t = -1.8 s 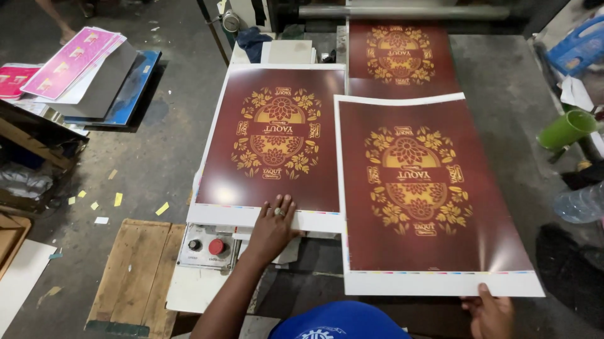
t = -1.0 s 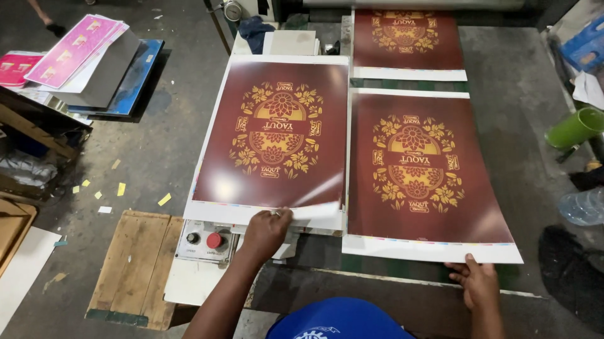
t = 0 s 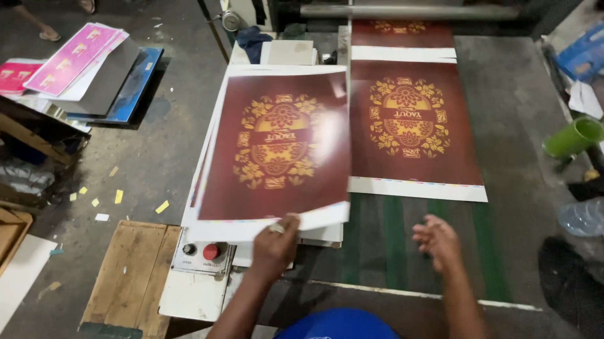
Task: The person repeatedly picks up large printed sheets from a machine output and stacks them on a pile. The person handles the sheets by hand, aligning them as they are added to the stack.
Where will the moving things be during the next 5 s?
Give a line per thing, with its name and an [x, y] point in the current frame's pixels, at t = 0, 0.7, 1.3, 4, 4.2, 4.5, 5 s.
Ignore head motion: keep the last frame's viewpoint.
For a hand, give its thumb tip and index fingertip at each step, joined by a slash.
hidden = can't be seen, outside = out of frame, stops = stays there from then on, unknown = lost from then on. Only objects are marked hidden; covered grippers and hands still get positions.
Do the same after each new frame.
maroon and gold printed sheet: [277, 139] [385, 164] [421, 203] [413, 81] stops
maroon and gold printed sheet: hidden [260, 137] [274, 131] [319, 163] [311, 167] [331, 166] [417, 199]
left hand: [293, 232]/[296, 218] [305, 251]/[291, 206] [260, 211]/[263, 200] unknown
right hand: [430, 221]/[428, 217] [461, 268]/[460, 261] [494, 315]/[493, 307] [378, 254]/[375, 239] [384, 240]/[378, 231] [418, 236]/[414, 230] [496, 311]/[496, 299]

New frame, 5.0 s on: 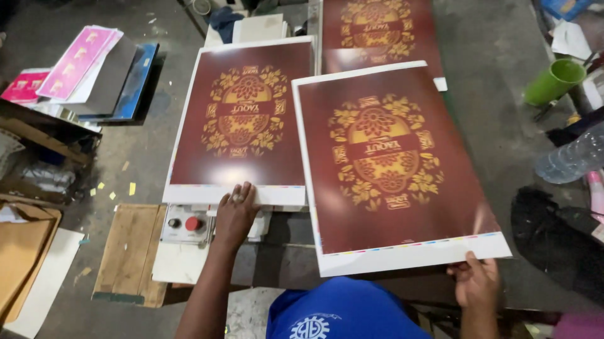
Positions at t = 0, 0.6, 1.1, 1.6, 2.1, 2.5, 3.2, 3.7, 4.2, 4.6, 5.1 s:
maroon and gold printed sheet: [387, 153] [389, 151] [365, 47] stops
maroon and gold printed sheet: [245, 113] [233, 124] [216, 124] [242, 163] [354, 153] [374, 170] [341, 176] [299, 183] [272, 88] stops
maroon and gold printed sheet: hidden hidden hidden [28, 176] [28, 176] [28, 176] [28, 176] [28, 176] [145, 137] outside [290, 166]
left hand: [261, 206]/[251, 187] [242, 197]/[240, 197] [237, 200]/[239, 188] [261, 227]/[255, 218] [171, 236]/[167, 239] [185, 229]/[175, 233] [179, 225]/[171, 227] [248, 213]/[231, 188] [245, 196]/[244, 191] [314, 239]/[313, 227] [274, 204]/[269, 181]
right hand: [469, 251]/[471, 241] [457, 246]/[462, 239] [432, 235]/[439, 226] [372, 229]/[370, 223] [464, 255]/[466, 243] [484, 274]/[487, 259] [469, 280]/[471, 272] [453, 271]/[456, 264] [444, 236]/[447, 228] [361, 240]/[362, 225] [419, 247]/[419, 242]

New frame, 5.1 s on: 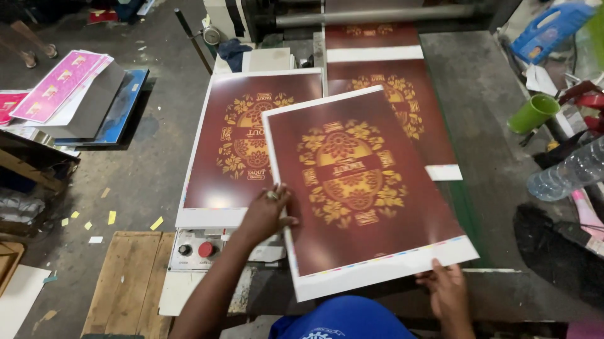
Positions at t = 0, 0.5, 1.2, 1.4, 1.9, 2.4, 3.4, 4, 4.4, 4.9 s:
maroon and gold printed sheet: [351, 171] [409, 186] [409, 183] [407, 172] [394, 83] stops
maroon and gold printed sheet: [241, 137] [241, 137] [299, 137] [294, 139] [308, 160] [338, 171] [408, 193] [400, 190] [389, 165] [371, 98]
maroon and gold printed sheet: hidden hidden [318, 198] [318, 198] [318, 198] [318, 198] [275, 139] [275, 138] [275, 139] [305, 163]
left hand: [296, 220]/[291, 197] [278, 225]/[277, 205] [277, 210]/[273, 208] [281, 211]/[277, 208] [329, 253]/[330, 245] [312, 226]/[315, 220] [278, 208]/[278, 202] [271, 215]/[272, 206] [274, 215]/[274, 207] [348, 257]/[346, 247]
right hand: [433, 262]/[432, 257] [483, 295]/[482, 288] [466, 291]/[464, 285] [458, 271]/[458, 266] [400, 264]/[398, 253] [413, 259]/[411, 252] [478, 296]/[478, 290] [462, 289]/[462, 285] [448, 258]/[450, 254] [365, 260]/[360, 250]

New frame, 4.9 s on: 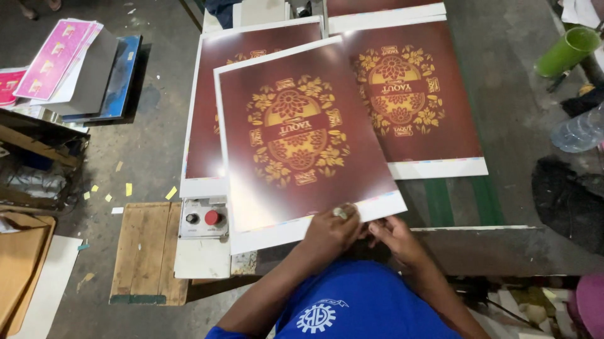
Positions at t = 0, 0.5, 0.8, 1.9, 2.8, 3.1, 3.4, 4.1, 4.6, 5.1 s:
maroon and gold printed sheet: [298, 130] [357, 135] [386, 145] [393, 149] [394, 60] stops
maroon and gold printed sheet: [236, 55] [236, 55] [236, 55] [236, 55] [273, 109] [305, 131] [353, 140] [421, 151] [398, 119] [385, 31]
maroon and gold printed sheet: hidden hidden hidden hidden [204, 112] [204, 112] [204, 112] [261, 97] [266, 110] [280, 137]
left hand: [356, 223]/[353, 214] [190, 210]/[181, 208] [202, 221]/[186, 225] [284, 198]/[270, 168] [303, 196]/[301, 190] [360, 234]/[356, 217] [299, 191]/[296, 175] [265, 170]/[267, 166] [277, 185]/[277, 177] [353, 225]/[349, 213]
right hand: [375, 224]/[370, 214] [456, 231]/[460, 220] [487, 243]/[491, 232] [489, 246]/[491, 240] [402, 213]/[401, 202] [376, 217]/[370, 213] [436, 219]/[438, 211] [495, 247]/[498, 240] [465, 203]/[466, 198] [389, 224]/[385, 210]

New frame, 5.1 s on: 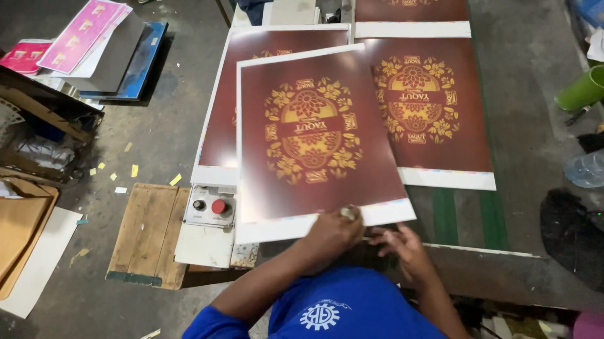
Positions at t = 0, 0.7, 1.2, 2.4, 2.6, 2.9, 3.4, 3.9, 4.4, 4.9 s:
maroon and gold printed sheet: [311, 130] [415, 147] [431, 164] [436, 40] [436, 40] [436, 40] [436, 40] [436, 40] [436, 40] hidden
maroon and gold printed sheet: [225, 104] [225, 104] [283, 90] [331, 136] [350, 141] [409, 150] [444, 164] [438, 155] [434, 39] [434, 39]
maroon and gold printed sheet: hidden hidden [243, 95] [243, 95] [243, 95] [243, 95] [289, 88] [293, 100] [299, 108] [349, 134]
left hand: [360, 229]/[358, 216] [294, 190]/[291, 160] [277, 164]/[278, 160] [376, 239]/[374, 229] [342, 204]/[341, 197] [292, 193]/[291, 163] [277, 162]/[280, 156] [282, 179]/[283, 170] [296, 193]/[297, 184] [368, 231]/[366, 219]
right hand: [394, 233]/[390, 218] [481, 255]/[482, 247] [487, 275]/[488, 270] [391, 229]/[386, 223] [422, 230]/[419, 223] [475, 251]/[477, 244] [499, 275]/[501, 270] [485, 261]/[487, 256] [453, 240]/[460, 233] [394, 228]/[387, 226]

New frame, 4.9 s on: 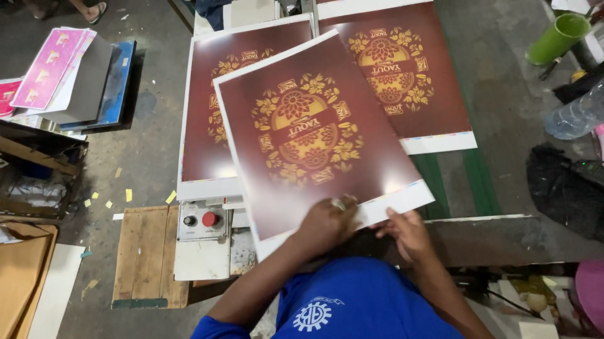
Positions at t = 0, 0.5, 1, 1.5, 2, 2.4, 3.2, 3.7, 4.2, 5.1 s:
maroon and gold printed sheet: [305, 130] [391, 130] [418, 143] [400, 130] [374, 19] [374, 19] [374, 19] [374, 19] [374, 19] hidden
maroon and gold printed sheet: [208, 104] [208, 104] [249, 91] [254, 106] [263, 113] [300, 130] [409, 137] [409, 141] [393, 108] [390, 50]
maroon and gold printed sheet: hidden hidden [308, 153] [308, 153] [308, 153] [308, 153] [250, 97] [250, 102] [247, 100] [331, 130]
left hand: [358, 220]/[354, 208] [283, 193]/[276, 164] [257, 163]/[258, 157] [263, 175]/[262, 171] [300, 196]/[298, 189] [360, 221]/[357, 205] [284, 185]/[280, 168] [269, 171]/[267, 173] [263, 173]/[263, 166] [304, 187]/[306, 181]
right hand: [388, 212]/[381, 211] [476, 223]/[477, 214] [494, 239]/[496, 234] [472, 222]/[473, 216] [433, 216]/[434, 207] [387, 212]/[380, 209] [492, 234]/[492, 227] [487, 237]/[487, 231] [463, 193]/[467, 188] [429, 209]/[425, 203]

